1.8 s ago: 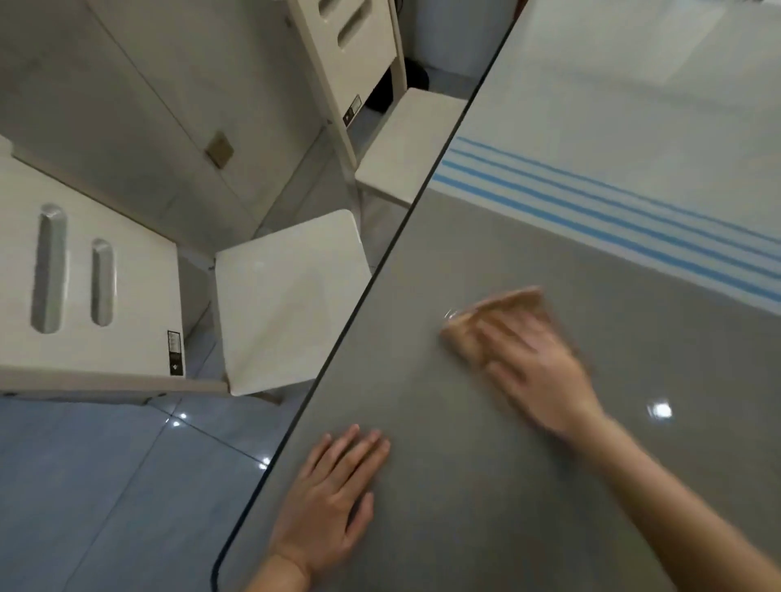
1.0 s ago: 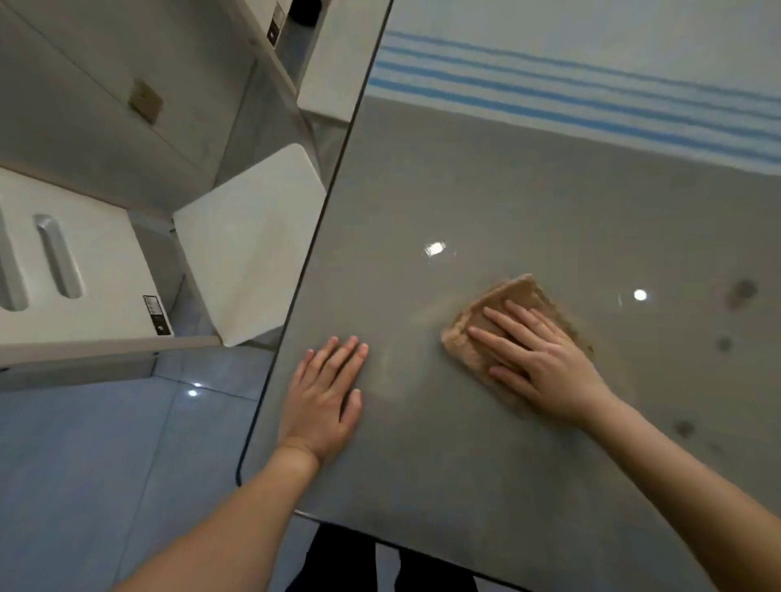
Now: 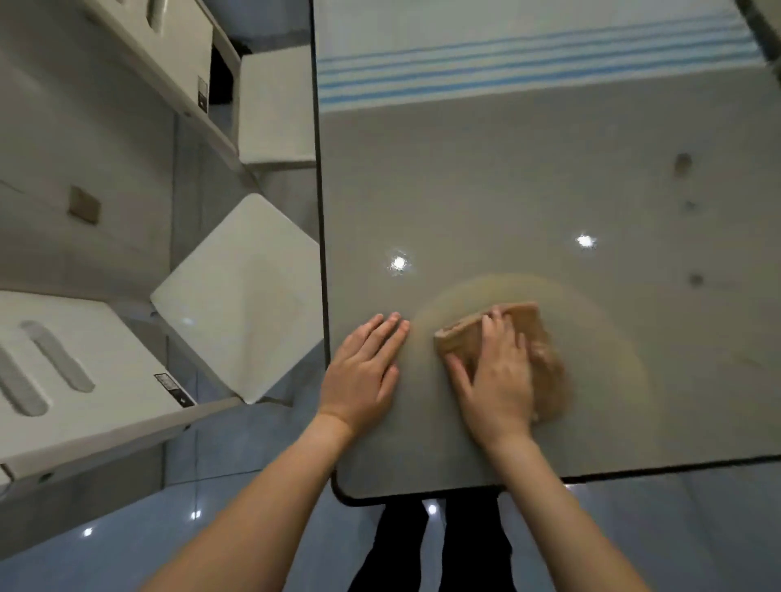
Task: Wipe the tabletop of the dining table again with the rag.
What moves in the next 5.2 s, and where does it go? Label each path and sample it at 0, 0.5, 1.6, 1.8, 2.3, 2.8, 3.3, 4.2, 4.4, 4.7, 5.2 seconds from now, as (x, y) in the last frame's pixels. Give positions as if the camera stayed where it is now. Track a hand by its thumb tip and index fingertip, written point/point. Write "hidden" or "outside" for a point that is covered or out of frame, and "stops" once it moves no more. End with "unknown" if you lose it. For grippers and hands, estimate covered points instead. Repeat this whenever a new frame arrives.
brown rag: (505, 359) (544, 324) outside outside outside (752, 299) (675, 308) outside (763, 159) (708, 158) (528, 146)
left hand: (392, 361)/(401, 324) (391, 359)/(404, 323) (597, 280)/(600, 242) (601, 279)/(602, 241) (599, 277)/(600, 241) (597, 278)/(600, 242) (596, 281)/(602, 243) (598, 280)/(604, 242) (598, 282)/(606, 242) (600, 284)/(609, 242) (586, 276)/(600, 255)
right hand: (452, 354)/(487, 322) (491, 308)/(526, 282) outside (750, 307)/outside outside (710, 327)/(696, 286) (632, 344)/(617, 296) (746, 190)/(741, 152) (712, 137)/(737, 127) (672, 192)/(656, 159) (503, 176)/(488, 146)

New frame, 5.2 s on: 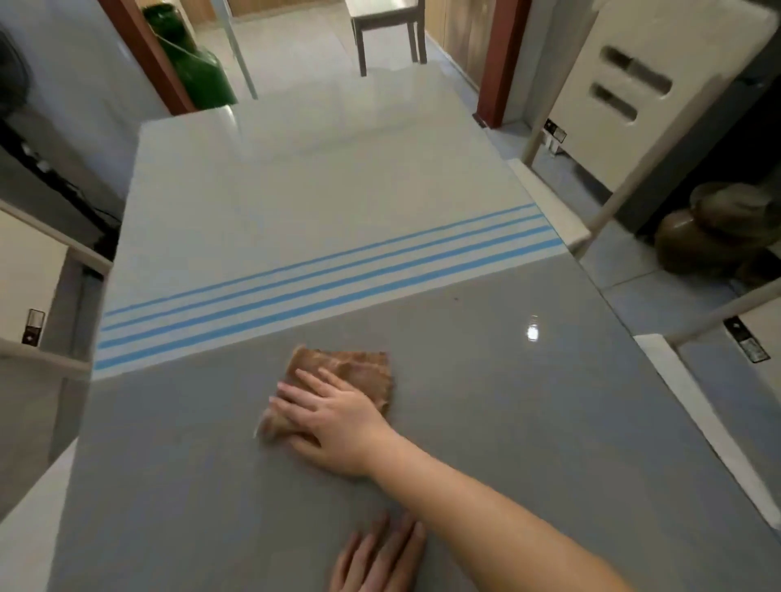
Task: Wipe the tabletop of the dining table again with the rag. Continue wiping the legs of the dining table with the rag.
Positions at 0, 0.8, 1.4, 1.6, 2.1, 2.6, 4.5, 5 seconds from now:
brown rag: (330, 391) (356, 410) (586, 470) outside outside hidden outside outside
left hand: (403, 588)/(424, 540) outside/(425, 540) outside/(422, 531) outside/(419, 530) outside outside outside outside
right hand: (296, 442)/(279, 403) (345, 465)/(316, 436) (529, 467)/(544, 421) outside/(536, 579) outside unknown

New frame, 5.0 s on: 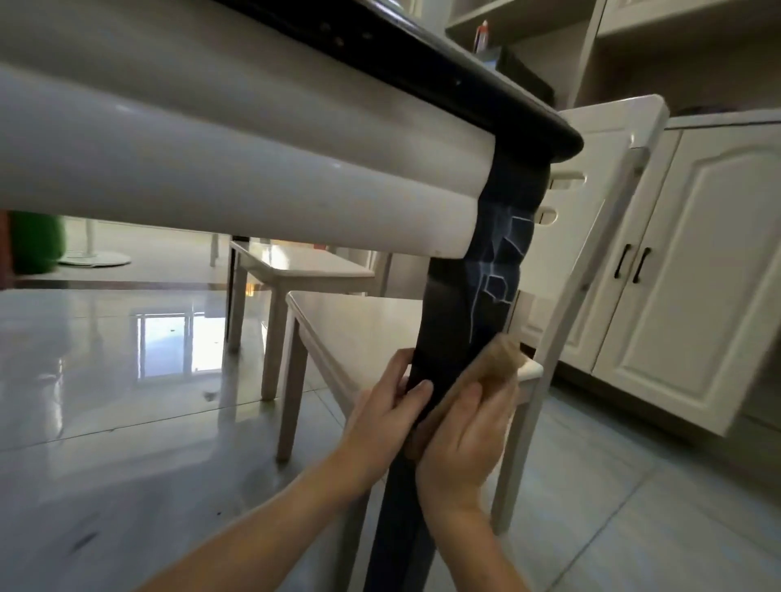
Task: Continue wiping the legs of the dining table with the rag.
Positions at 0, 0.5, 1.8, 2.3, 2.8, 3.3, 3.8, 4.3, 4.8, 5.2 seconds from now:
brown rag: (490, 348) (503, 283) hidden hidden (553, 232) (524, 231) (544, 286) (517, 304) outside (455, 502)
left hand: (438, 373)/(441, 350) (429, 374)/(444, 361) (447, 363)/(439, 352) (446, 373)/(433, 355) (429, 369)/(429, 350) (432, 379)/(424, 359) (431, 378)/(447, 362) (433, 380)/(441, 370) (425, 380)/(435, 362) (414, 399)/(425, 386)

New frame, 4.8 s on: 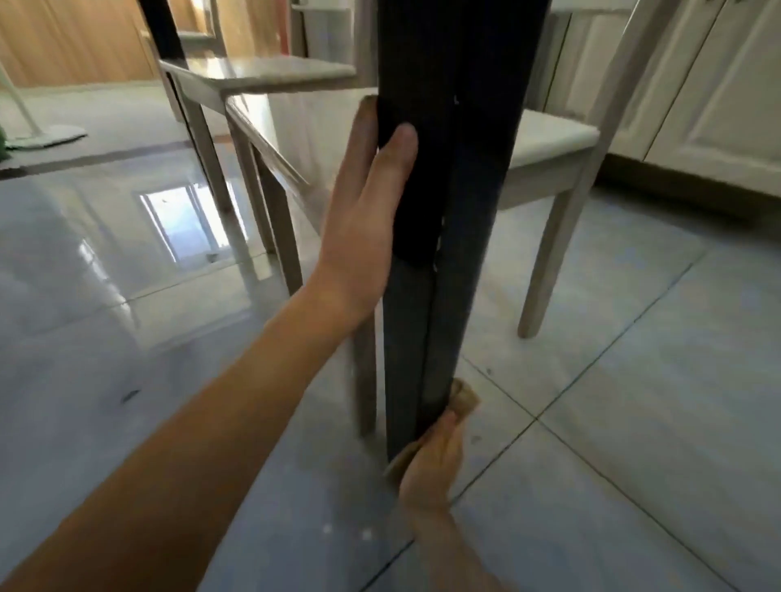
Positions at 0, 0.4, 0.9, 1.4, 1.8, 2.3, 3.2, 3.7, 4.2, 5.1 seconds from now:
brown rag: (437, 427) (472, 312) hidden hidden hidden hidden hidden hidden hidden hidden
left hand: (404, 136)/(421, 107) (391, 175)/(409, 154) unknown
right hand: (457, 398)/(427, 402) (502, 285)/(485, 261) unknown

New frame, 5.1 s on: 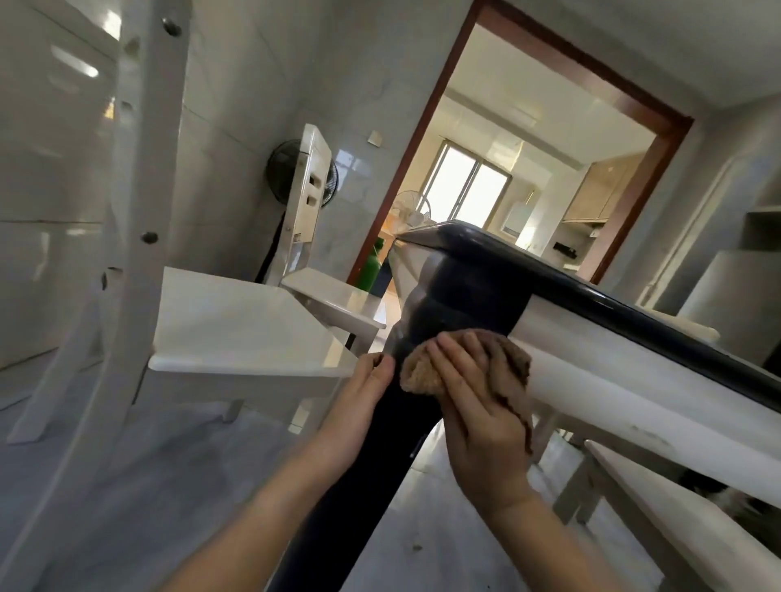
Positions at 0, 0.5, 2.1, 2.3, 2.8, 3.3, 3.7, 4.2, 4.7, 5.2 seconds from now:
brown rag: (476, 372) (475, 325) (347, 555) (354, 532) (329, 573) outside outside outside (385, 488) (381, 494)
left hand: (376, 357)/(389, 362) (400, 370)/(403, 364) (375, 438)/(380, 409) (376, 434)/(376, 409) (367, 429)/(371, 411) (366, 428)/(371, 408) (367, 429)/(369, 409) (373, 428)/(374, 406) (374, 438)/(386, 407) (377, 438)/(385, 401)
right hand: (441, 379)/(437, 341) (427, 335)/(422, 293) (357, 529)/(377, 490) (368, 505)/(382, 477) (331, 551)/(368, 519) (310, 591)/(356, 553) outside outside/(324, 586) (388, 447)/(402, 421) (372, 464)/(409, 427)

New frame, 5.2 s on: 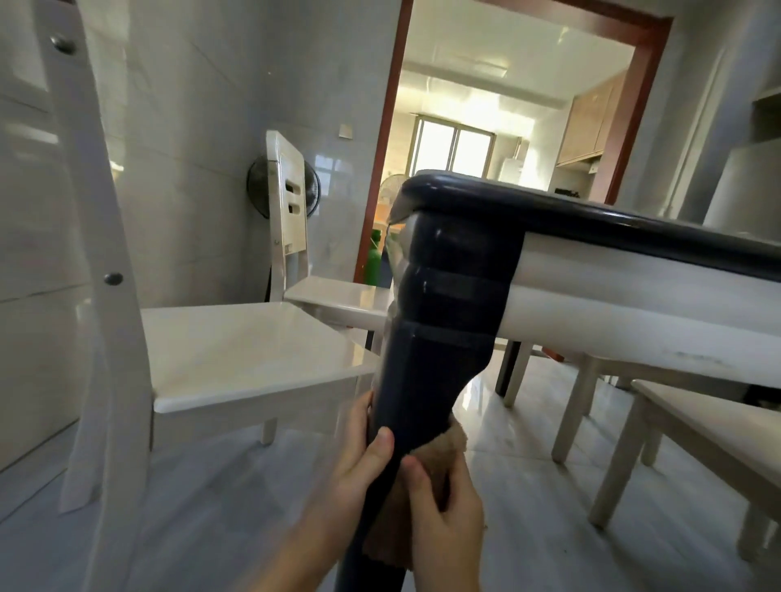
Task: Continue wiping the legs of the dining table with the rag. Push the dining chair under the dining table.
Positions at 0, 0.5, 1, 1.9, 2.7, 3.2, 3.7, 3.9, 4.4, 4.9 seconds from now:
brown rag: (415, 488) (428, 467) outside outside outside (695, 285) (524, 363) (512, 356) (536, 348) (536, 348)
right hand: (398, 459)/(429, 411) (411, 442)/(416, 422) (391, 564)/(407, 530) unknown

